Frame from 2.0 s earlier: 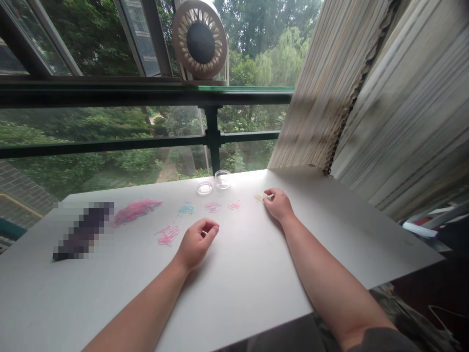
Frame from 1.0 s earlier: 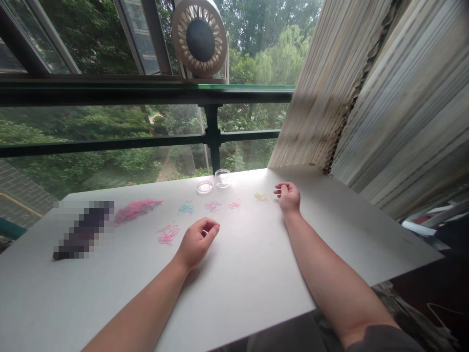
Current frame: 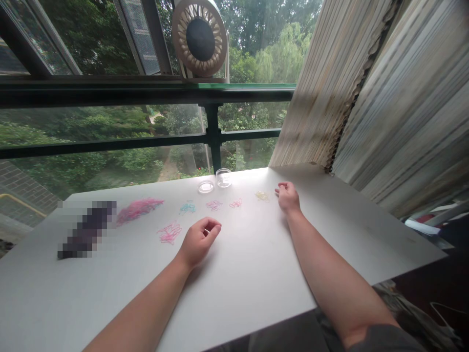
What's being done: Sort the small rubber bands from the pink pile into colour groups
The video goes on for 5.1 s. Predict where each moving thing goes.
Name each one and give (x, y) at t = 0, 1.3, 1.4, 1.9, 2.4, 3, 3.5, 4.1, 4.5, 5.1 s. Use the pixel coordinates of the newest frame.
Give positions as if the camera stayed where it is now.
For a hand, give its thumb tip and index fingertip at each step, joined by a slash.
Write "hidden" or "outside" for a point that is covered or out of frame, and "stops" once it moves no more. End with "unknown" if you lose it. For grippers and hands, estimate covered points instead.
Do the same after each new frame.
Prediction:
single purple rubber band: hidden hidden hidden hidden (132, 219) (128, 216) (164, 216) (227, 226) stops
left hand: (219, 227)/(220, 230) (143, 220)/(144, 219) (133, 221)/(132, 218) (137, 225)/(129, 211) (134, 224)/(133, 219) (131, 219)/(129, 216) (166, 219)/(163, 214) (228, 229)/(227, 225) (226, 232)/(224, 228) (226, 234)/(224, 229)

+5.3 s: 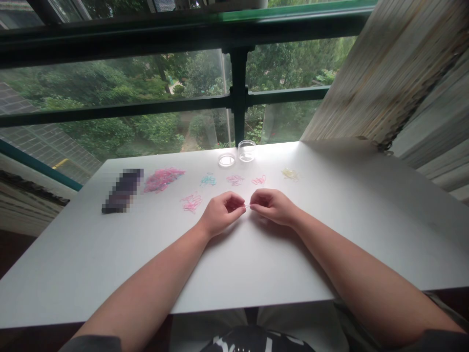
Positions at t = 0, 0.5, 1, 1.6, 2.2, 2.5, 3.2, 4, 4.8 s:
single purple rubber band: (248, 205) (247, 205) (248, 206) (248, 207) (248, 207) (248, 207) (247, 208) (231, 183) (232, 174)
left hand: (246, 209)/(244, 205) (245, 209)/(243, 205) (245, 210)/(243, 206) (244, 210)/(243, 207) (245, 209)/(241, 208) (245, 209)/(240, 209) (246, 209)/(239, 209) (231, 186)/(230, 183) (230, 175)/(233, 175)

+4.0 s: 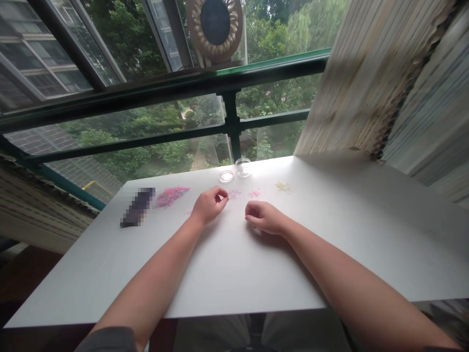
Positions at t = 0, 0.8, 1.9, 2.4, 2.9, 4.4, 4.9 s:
small bunch of pink rubber bands: (254, 193) (254, 193) (254, 193) (255, 195) (256, 197) (203, 216) (203, 216)
left hand: (228, 199)/(227, 198) (229, 190)/(232, 190) (173, 206)/(175, 203) (193, 223)/(197, 206) (196, 221)/(200, 210) (188, 219)/(196, 208) (188, 218)/(195, 209)
right hand: (250, 218)/(250, 219) (249, 218)/(249, 219) (255, 202)/(261, 199) (253, 193)/(257, 195) (257, 197)/(256, 199) (206, 214)/(207, 215) (206, 215)/(205, 217)

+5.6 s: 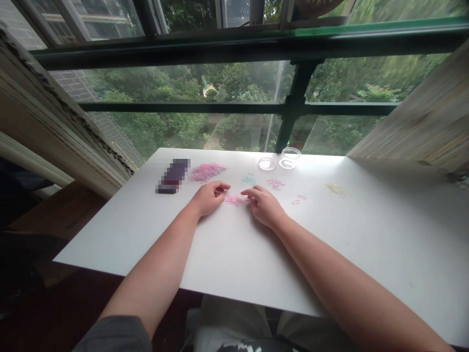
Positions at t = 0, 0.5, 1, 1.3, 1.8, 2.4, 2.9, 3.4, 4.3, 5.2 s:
larger bunch of pink rubber bands: (234, 200) (234, 200) (234, 200) (234, 200) (234, 200) (234, 200) (244, 201) (244, 199) (249, 204) (253, 205)
left hand: (224, 196)/(230, 189) (229, 199)/(234, 193) (223, 196)/(229, 189) (225, 196)/(226, 191) (219, 192)/(223, 186) (237, 203)/(239, 196) (242, 203)/(246, 201) (240, 203)/(245, 202) (246, 208)/(249, 208) (252, 209)/(253, 207)
right hand: (254, 201)/(241, 195) (268, 195)/(260, 185) (306, 200)/(302, 200) (302, 199)/(298, 201) (293, 202)/(291, 203) (292, 200)/(289, 201) (251, 196)/(248, 198) (246, 197)/(244, 191) (248, 207)/(248, 205) (255, 208)/(254, 205)

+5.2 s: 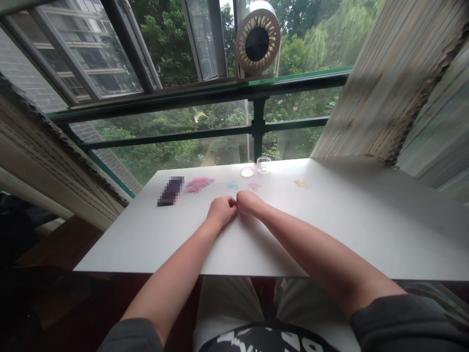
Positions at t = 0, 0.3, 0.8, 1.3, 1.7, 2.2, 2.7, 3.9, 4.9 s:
larger bunch of pink rubber bands: (237, 204) (270, 198) (284, 190) (281, 188) stops
left hand: (236, 208)/(238, 206) (267, 202)/(269, 199) (283, 191)/(285, 191) (277, 185)/(283, 184) (272, 183)/(282, 182) (270, 180)/(277, 177) (273, 184)/(275, 182) (249, 208)/(245, 212) unknown
right hand: (240, 208)/(239, 206) (271, 200)/(270, 201) (288, 190)/(285, 189) (291, 186)/(284, 184) (296, 187)/(286, 182) (288, 186)/(281, 180) (295, 186)/(285, 177) (297, 182)/(290, 177) (295, 184)/(294, 177)

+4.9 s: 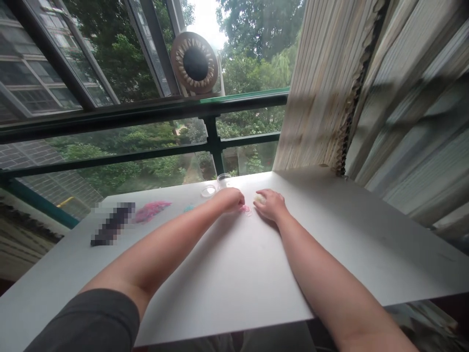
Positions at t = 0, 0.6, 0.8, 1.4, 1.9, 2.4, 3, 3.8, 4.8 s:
right hand: (256, 203)/(256, 195) (262, 196)/(259, 196) (262, 194)/(259, 191) (277, 184)/(272, 183) (270, 186)/(269, 188) (270, 186)/(270, 188) (269, 185)/(269, 188) (235, 218)/(246, 224) (206, 241)/(214, 244)

